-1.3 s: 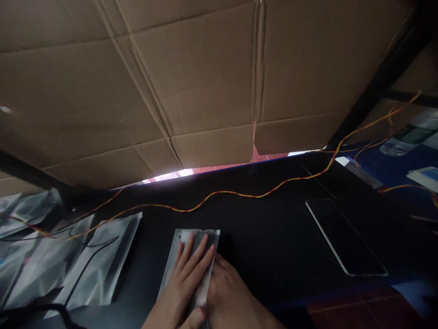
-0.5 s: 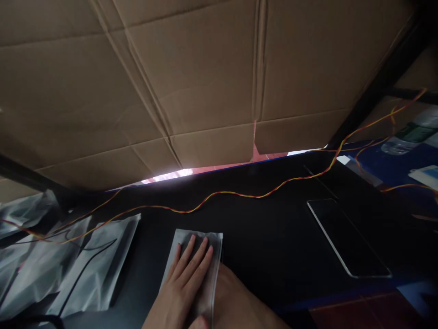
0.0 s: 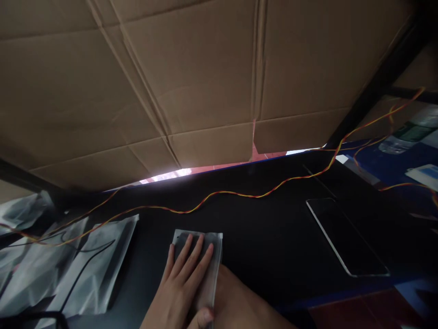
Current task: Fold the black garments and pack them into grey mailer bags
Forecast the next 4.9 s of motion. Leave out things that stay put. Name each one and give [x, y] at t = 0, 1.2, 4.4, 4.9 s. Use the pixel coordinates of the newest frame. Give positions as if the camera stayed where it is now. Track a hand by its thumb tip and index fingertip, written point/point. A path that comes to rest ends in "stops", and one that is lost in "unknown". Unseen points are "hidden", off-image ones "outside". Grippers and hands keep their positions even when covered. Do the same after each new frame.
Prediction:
frosted grey zip bag with logo: [194, 279] [213, 288] hidden hidden
left hand: [217, 309]/[214, 248] [215, 240]/[222, 239] unknown
right hand: [186, 293]/[174, 274] [228, 233]/[225, 246] [248, 254]/[247, 269] [248, 256]/[245, 269]

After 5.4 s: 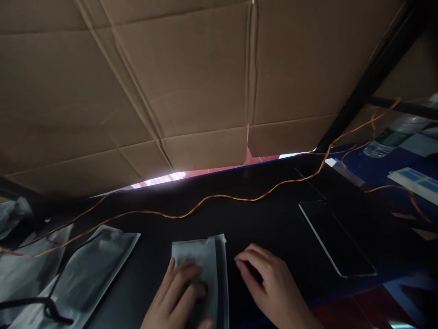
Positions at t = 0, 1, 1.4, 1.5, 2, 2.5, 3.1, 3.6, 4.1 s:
frosted grey zip bag with logo: [200, 285] [217, 286] [215, 285] [217, 284] [218, 286] [223, 289] [218, 289] [225, 288] [224, 291]
left hand: [209, 312]/[204, 294] [218, 267]/[221, 237] [218, 230]/[222, 240] [216, 227]/[221, 236] [220, 227]/[224, 237] [228, 230]/[227, 247] [229, 227]/[228, 240] [233, 223]/[227, 240] [234, 227]/[231, 244]
right hand: [242, 261]/[234, 264] [225, 226]/[226, 238] [225, 228]/[225, 241] [226, 231]/[227, 244] [232, 242]/[235, 259] [235, 238]/[239, 255] [233, 242]/[237, 259] [237, 243]/[244, 261] [236, 241]/[242, 259]

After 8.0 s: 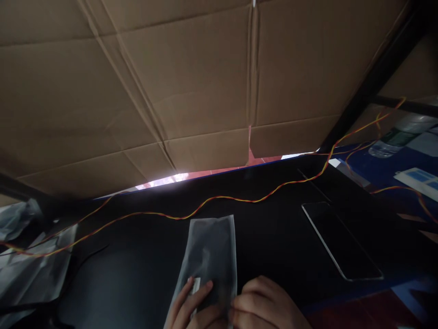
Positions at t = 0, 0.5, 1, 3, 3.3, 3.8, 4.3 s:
frosted grey zip bag with barcode label: [210, 283] [217, 289] [214, 279] [124, 279] stops
black garment: hidden hidden hidden hidden [242, 268] [240, 267] [236, 258]

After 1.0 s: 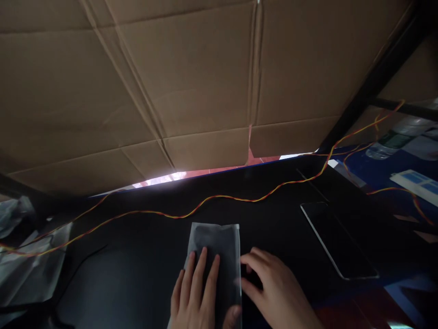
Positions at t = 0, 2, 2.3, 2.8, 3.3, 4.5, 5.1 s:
frosted grey zip bag with barcode label: [212, 279] [120, 279] stops
black garment: hidden hidden [241, 268] [239, 267] [236, 258] [229, 265] [223, 266]
right hand: [245, 275]/[238, 267] [296, 258]/[295, 245] [279, 255]/[268, 242] [294, 257]/[275, 244] [264, 213]/[255, 196] [237, 255]/[229, 228] [247, 206]/[242, 211]

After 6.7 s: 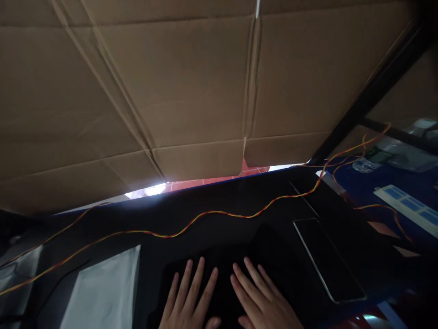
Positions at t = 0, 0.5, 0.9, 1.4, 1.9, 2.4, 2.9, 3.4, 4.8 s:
black garment: [220, 288] [227, 290] [217, 298] [220, 291] [232, 299] [234, 299] [203, 308] [231, 297] [235, 298]
left hand: [219, 317]/[216, 275] [257, 325]/[243, 271] outside/[211, 288] outside/[207, 291] [201, 327]/[205, 287] [187, 326]/[191, 288] [182, 324]/[182, 284] outside/[139, 307] unknown
right hand: [241, 303]/[230, 279] [285, 278]/[292, 269] [253, 308]/[236, 292] [247, 286]/[235, 263] [274, 284]/[275, 265] [266, 283]/[273, 273] [220, 315]/[200, 297] [225, 316]/[214, 281] outside

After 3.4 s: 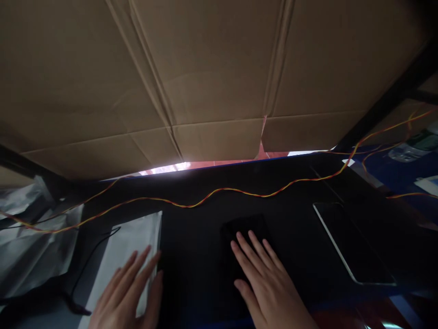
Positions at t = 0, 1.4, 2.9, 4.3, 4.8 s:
frosted grey zip bag with barcode label: [128, 269] hidden [201, 272] [190, 278] [189, 278]
black garment: [246, 260] [251, 259] [242, 270] [231, 284] [226, 276]
right hand: [240, 276]/[230, 244] [236, 304]/[218, 286] [222, 279]/[219, 271] [242, 306]/[225, 272] [207, 296]/[206, 294]

